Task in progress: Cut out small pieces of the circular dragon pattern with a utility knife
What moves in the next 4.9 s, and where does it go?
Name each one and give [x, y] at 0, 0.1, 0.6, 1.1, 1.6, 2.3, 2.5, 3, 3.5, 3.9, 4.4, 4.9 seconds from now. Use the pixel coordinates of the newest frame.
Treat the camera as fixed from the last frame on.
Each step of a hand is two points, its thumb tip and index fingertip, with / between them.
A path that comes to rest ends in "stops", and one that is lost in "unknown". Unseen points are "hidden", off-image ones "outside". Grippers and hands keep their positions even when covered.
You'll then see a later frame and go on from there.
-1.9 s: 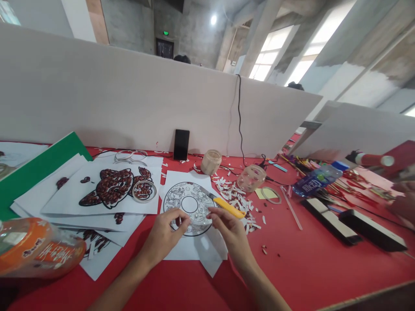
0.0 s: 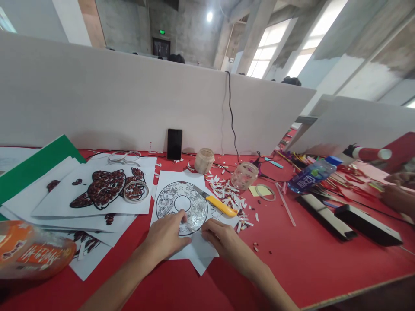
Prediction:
yellow utility knife: [218, 205] [218, 205] [218, 205] [218, 205] [218, 205] [218, 205] [218, 205] [213, 202] [223, 194] [201, 245] stops
short white tape strip: [195, 232] [194, 233] [188, 242] [190, 226] [192, 228] [193, 229] [194, 229] hidden hidden hidden hidden hidden
left hand: [186, 238]/[185, 224] [186, 238]/[185, 224] [185, 238]/[185, 224] [184, 226]/[183, 232] [185, 227]/[183, 236] [186, 232]/[184, 235] [185, 234]/[181, 237] [187, 239]/[181, 235] [187, 244]/[184, 213] [188, 245]/[179, 206] stops
right hand: [204, 230]/[204, 240] [202, 236]/[201, 244] [194, 251]/[188, 253] [197, 221]/[200, 230] [200, 225]/[204, 230] [201, 225]/[203, 230] [201, 223]/[204, 225] [211, 205]/[210, 201] [223, 198]/[221, 194] [208, 251]/[194, 241] [215, 256]/[200, 246] [216, 254]/[200, 244]

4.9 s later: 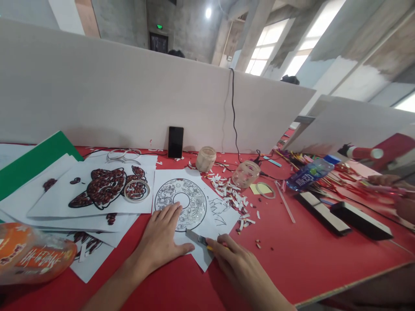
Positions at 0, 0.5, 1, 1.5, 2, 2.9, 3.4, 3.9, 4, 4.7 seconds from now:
yellow utility knife: [207, 245] [212, 241] [207, 245] [248, 260] [248, 260] [248, 260] [206, 246] [208, 246] [208, 247] [219, 197]
left hand: [191, 245]/[183, 208] [190, 243]/[183, 207] [181, 228]/[183, 209] [182, 228]/[184, 209] [181, 228]/[184, 208] [184, 232]/[182, 205] [190, 242]/[183, 207] [190, 247]/[184, 208] [190, 247]/[184, 207] [181, 225]/[182, 206]
right hand: [221, 253]/[205, 243] [219, 241]/[211, 236] [217, 252]/[206, 243] [193, 227]/[190, 230] [193, 226]/[191, 229] [229, 230]/[217, 222] [220, 258]/[205, 245] [220, 259]/[204, 248] [222, 256]/[205, 247] [219, 197]/[217, 192]

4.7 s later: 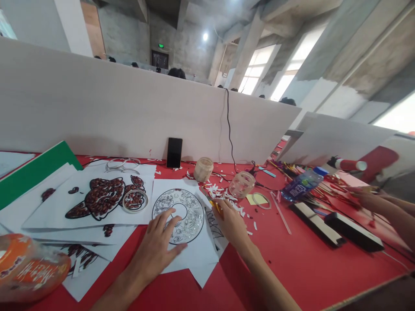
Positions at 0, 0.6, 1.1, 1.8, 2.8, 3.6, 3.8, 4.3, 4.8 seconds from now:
thin white tape roll: [134, 200] [178, 212] [178, 212] [179, 214] [177, 215] [177, 214] [176, 216] [143, 205] [151, 208]
left hand: [179, 236]/[179, 216] [170, 219]/[171, 218] [177, 228]/[182, 225] [178, 229]/[182, 223] [176, 228]/[180, 224] [174, 230]/[180, 231] [175, 231]/[180, 233] [150, 207]/[154, 200] [178, 215]/[178, 218]
right hand: [216, 207]/[214, 202] [187, 224]/[184, 209] [183, 226]/[183, 209] [185, 227]/[183, 225] [191, 221]/[191, 224] [181, 230]/[178, 235] [181, 232]/[176, 235] [192, 223]/[187, 213] [187, 227]/[181, 219]

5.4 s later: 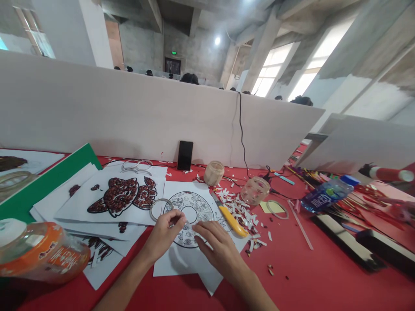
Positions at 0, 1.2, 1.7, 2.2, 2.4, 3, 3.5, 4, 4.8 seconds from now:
yellow utility knife: [229, 218] [229, 218] [229, 218] [229, 218] [229, 218] [229, 218] [229, 218] [226, 213] [217, 264]
short white tape strip: [188, 224] [188, 228] [189, 228] [190, 230] [190, 231] stops
left hand: [187, 215]/[185, 222] [186, 235]/[188, 225] [181, 234]/[191, 221] [181, 234]/[193, 224] [181, 234]/[193, 225] [181, 233]/[192, 226] [181, 233]/[191, 220] [192, 245]/[189, 219] [197, 254]/[188, 218]
right hand: [198, 237]/[191, 228] [196, 231]/[191, 230] [194, 238]/[189, 240] [194, 239]/[191, 243] [195, 240]/[192, 243] [196, 241]/[192, 235] [189, 248]/[188, 231] [225, 215]/[227, 209] [231, 273]/[215, 258]

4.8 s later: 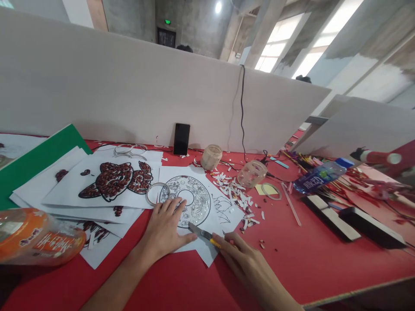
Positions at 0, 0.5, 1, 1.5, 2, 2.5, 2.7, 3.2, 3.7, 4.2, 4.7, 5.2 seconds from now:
yellow utility knife: [214, 241] [215, 241] [215, 239] [220, 232] [218, 236] hidden hidden hidden [221, 236] [221, 236] [218, 235] [214, 239]
left hand: [195, 233]/[186, 201] [194, 232]/[187, 201] [194, 232]/[188, 201] [194, 232]/[187, 201] [187, 219]/[187, 201] [186, 218]/[187, 201] [185, 219]/[187, 201] [186, 219]/[187, 202] [186, 219]/[186, 197] [188, 221]/[186, 198] [193, 226]/[187, 200] [194, 229]/[187, 200]
right hand: [228, 249]/[212, 236] [229, 250]/[214, 237] [227, 247]/[214, 233] [227, 230]/[220, 232] [223, 232]/[215, 224] [195, 217]/[194, 220] [195, 217]/[195, 219] [195, 215]/[194, 217] [229, 189]/[222, 186] [200, 197]/[199, 200] [221, 234]/[214, 222] [226, 245]/[213, 235]

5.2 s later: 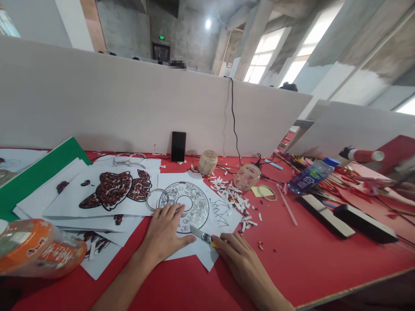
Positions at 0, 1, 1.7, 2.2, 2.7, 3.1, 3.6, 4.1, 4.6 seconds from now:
yellow utility knife: [213, 243] [219, 197] [225, 201] stops
thin white tape roll: [158, 200] [158, 197] [162, 192] [154, 186] [168, 205] [169, 202] [181, 203] stops
paper with circular dragon pattern: [184, 204] [184, 204] [198, 208] [188, 204] stops
left hand: [193, 234]/[186, 206] [162, 206]/[163, 207] [168, 199]/[167, 192] [159, 196]/[157, 192] [174, 211]/[178, 210] [175, 209]/[175, 207] [183, 212]/[187, 207] [181, 213]/[185, 212] [178, 213]/[181, 215]
right hand: [225, 247]/[212, 239] [220, 196]/[218, 190] [181, 239]/[173, 217] [193, 194]/[188, 183] [234, 239]/[223, 233] [208, 244]/[201, 240] [186, 211]/[183, 194] [192, 208]/[192, 211] [186, 212]/[193, 197]

